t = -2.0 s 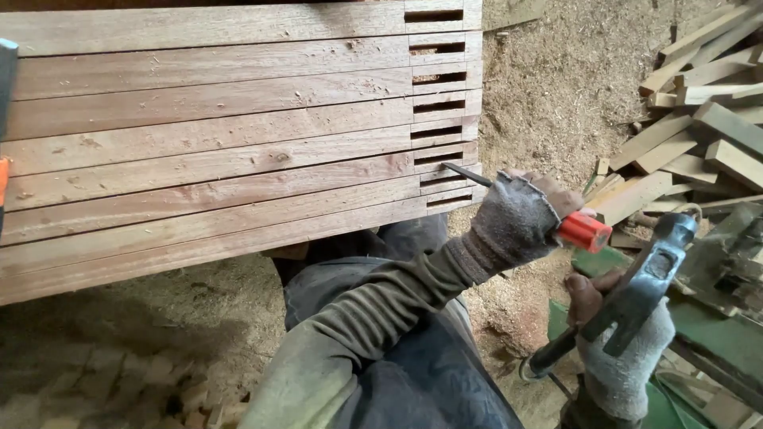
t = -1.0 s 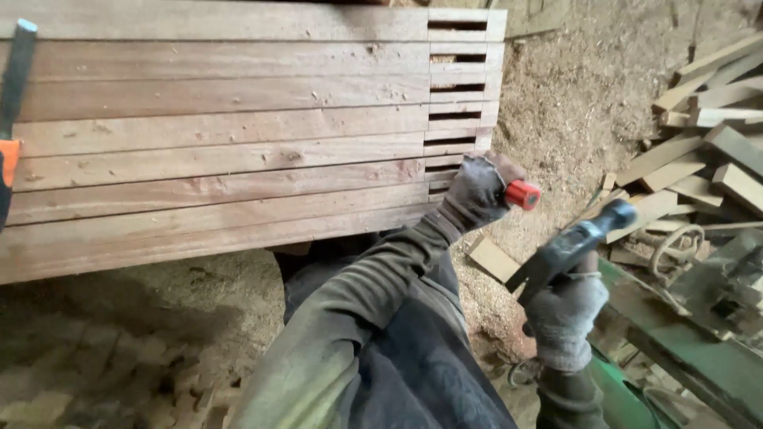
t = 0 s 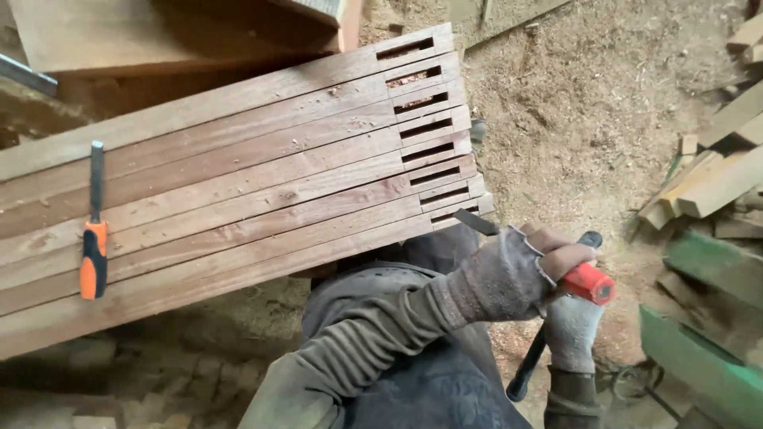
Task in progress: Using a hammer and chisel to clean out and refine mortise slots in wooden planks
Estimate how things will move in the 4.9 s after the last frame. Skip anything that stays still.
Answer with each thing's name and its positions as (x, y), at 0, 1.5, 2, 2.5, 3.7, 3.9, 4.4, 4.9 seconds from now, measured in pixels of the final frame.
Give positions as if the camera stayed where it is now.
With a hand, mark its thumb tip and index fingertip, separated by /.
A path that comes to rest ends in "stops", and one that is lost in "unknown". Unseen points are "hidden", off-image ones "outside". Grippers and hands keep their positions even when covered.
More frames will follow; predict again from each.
red-handled chisel: (551, 262) (483, 197) (485, 198) (481, 199) (466, 186) (478, 197) (531, 257) (509, 234)
claw hammer: (554, 316) (572, 257) (595, 265) (594, 268) (519, 215) (558, 235) (655, 309) (588, 270)
left hand: (565, 286)/(587, 252) (511, 194)/(497, 187) (522, 196)/(511, 188) (522, 201)/(509, 191) (500, 187)/(491, 182) (511, 191)/(502, 186) (580, 273)/(588, 258) (538, 232)/(522, 227)
right hand: (559, 279)/(560, 278) (554, 251)/(575, 272) (556, 240)/(568, 245) (561, 243)/(576, 255) (509, 217)/(522, 207) (537, 223)/(550, 229) (615, 286)/(631, 288) (564, 269)/(595, 291)

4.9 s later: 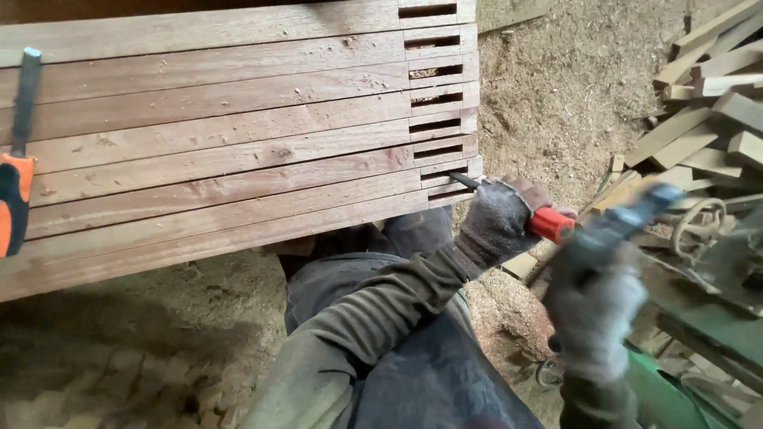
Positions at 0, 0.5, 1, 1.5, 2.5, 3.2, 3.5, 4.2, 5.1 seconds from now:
red-handled chisel: (522, 210) (511, 191) (528, 213) (488, 195) (473, 196) (503, 198) (505, 197) (532, 199) (528, 199)
claw hammer: (596, 247) (626, 277) (623, 262) (552, 225) (526, 224) (595, 237) (574, 226) (660, 283) (597, 260)
left hand: (552, 209)/(536, 204) (556, 198)/(544, 186) (580, 217)/(562, 210) (518, 202)/(505, 194) (507, 191)/(499, 188) (544, 197)/(525, 205) (542, 192)/(528, 190) (582, 211)/(559, 200) (567, 203)/(557, 192)
right hand: (573, 245)/(601, 267) (598, 251)/(614, 262) (591, 248)/(607, 254) (538, 240)/(551, 239) (531, 243)/(537, 223) (575, 236)/(587, 241) (571, 231)/(570, 218) (620, 263)/(639, 263) (562, 262)/(575, 252)

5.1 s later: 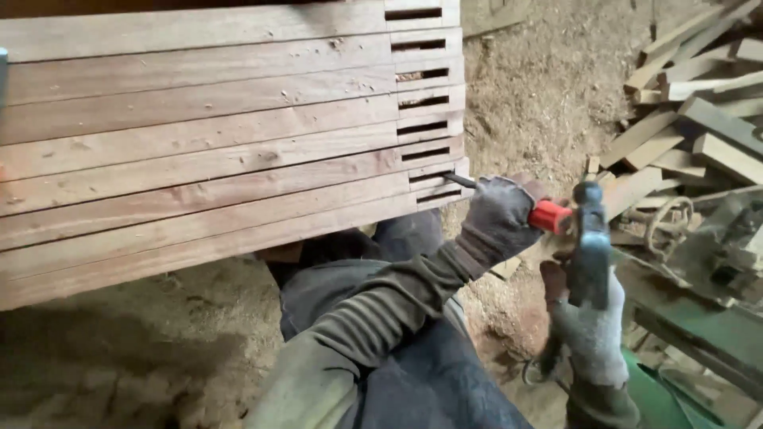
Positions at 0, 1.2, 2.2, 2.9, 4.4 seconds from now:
red-handled chisel: (519, 204) (505, 193) (478, 187) (495, 199) (481, 199)
claw hammer: (584, 265) (599, 249) (522, 217) (557, 228) (592, 268)
left hand: (556, 208)/(546, 198) (528, 205)/(524, 193) (518, 197)/(504, 196) (526, 207)/(516, 198) (507, 212)/(504, 199)
right hand: (551, 266)/(563, 256) (574, 246)/(580, 238) (518, 237)/(532, 244) (544, 245)/(557, 239) (552, 248)/(556, 249)

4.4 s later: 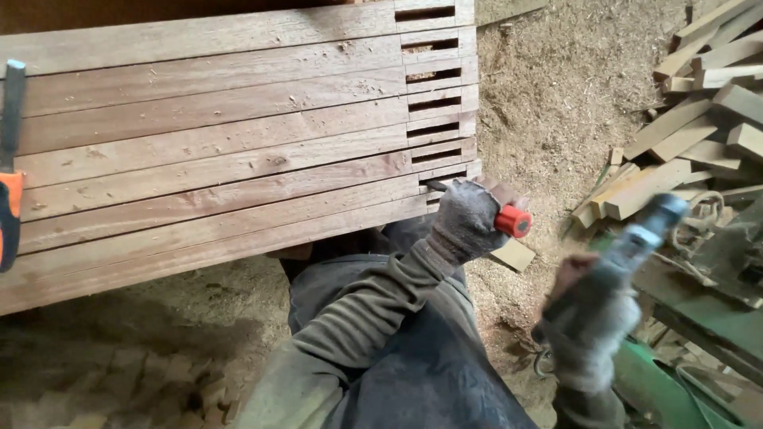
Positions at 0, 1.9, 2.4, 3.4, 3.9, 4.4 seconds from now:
red-handled chisel: (488, 210) (482, 204) (518, 208) (493, 197) (493, 206) (499, 200)
claw hammer: (602, 280) (532, 227) (609, 246) (614, 264) (555, 237) (630, 281)
left hand: (514, 223)/(512, 210) (522, 203)/(513, 200) (549, 212)/(540, 215) (530, 192)/(504, 196) (529, 207)/(511, 199) (538, 202)/(524, 201)
right hand: (561, 258)/(565, 260) (540, 250)/(542, 250) (592, 257)/(593, 256) (585, 264)/(598, 251) (574, 264)/(572, 255) (622, 292)/(619, 282)

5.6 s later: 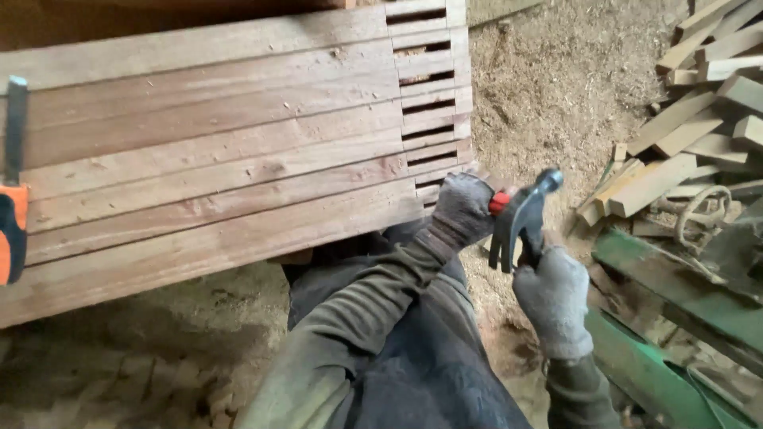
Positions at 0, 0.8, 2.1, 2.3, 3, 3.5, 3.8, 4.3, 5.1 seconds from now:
red-handled chisel: (483, 198) (494, 202) (507, 201) (520, 193) (522, 208) (467, 212) (462, 207) (453, 213) (506, 202)
claw hammer: (526, 224) (585, 252) (589, 248) (621, 250) (587, 232) (510, 231) (502, 228) (557, 248) (654, 284)
left hand: (518, 189)/(506, 194) (527, 201)/(517, 196) (545, 195)/(528, 191) (556, 197)/(540, 191) (560, 199)/(544, 201) (496, 213)/(481, 217) (491, 219)/(483, 212) (487, 193)/(475, 201) (553, 203)/(530, 204)
right hand: (533, 252)/(533, 252) (568, 246)/(576, 254) (561, 252)/(576, 246) (591, 240)/(599, 243) (565, 244)/(581, 263) (513, 255)/(522, 255) (514, 260)/(518, 261) (538, 255)/(548, 264) (605, 277)/(607, 268)

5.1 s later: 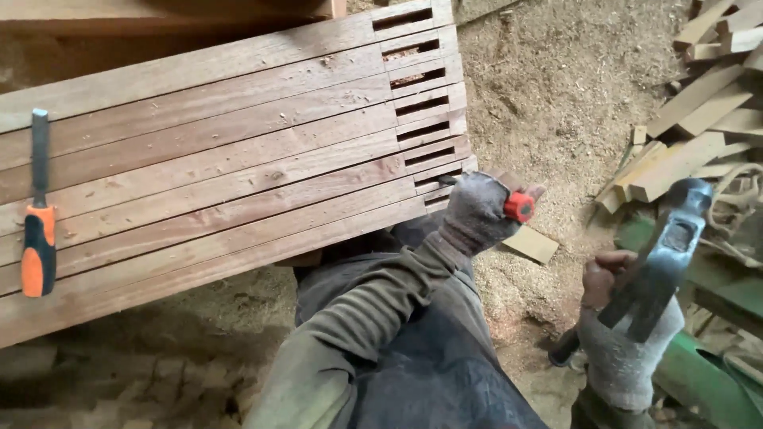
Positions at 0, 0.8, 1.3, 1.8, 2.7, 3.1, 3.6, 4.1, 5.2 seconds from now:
red-handled chisel: (496, 198) (475, 193) (479, 180) (552, 247) (506, 202) (500, 205) (500, 196) (502, 206) (437, 196)
claw hammer: (650, 274) (516, 213) (572, 219) (665, 308) (568, 253) (548, 242) (548, 219) (588, 259) (471, 217)
left hand: (542, 196)/(520, 199) (509, 197)/(498, 198) (512, 189)/(496, 194) (596, 273)/(599, 241) (538, 211)/(531, 204) (542, 212)/(532, 208) (538, 213)/(530, 198) (542, 210)/(525, 210) (463, 194)/(461, 196)
right hand: (600, 269)/(601, 260) (522, 261)/(524, 251) (561, 252)/(560, 252) (622, 282)/(629, 293) (544, 259)/(552, 280) (540, 245)/(544, 249) (529, 242)/(540, 241) (557, 252)/(571, 254) (482, 249)/(484, 240)

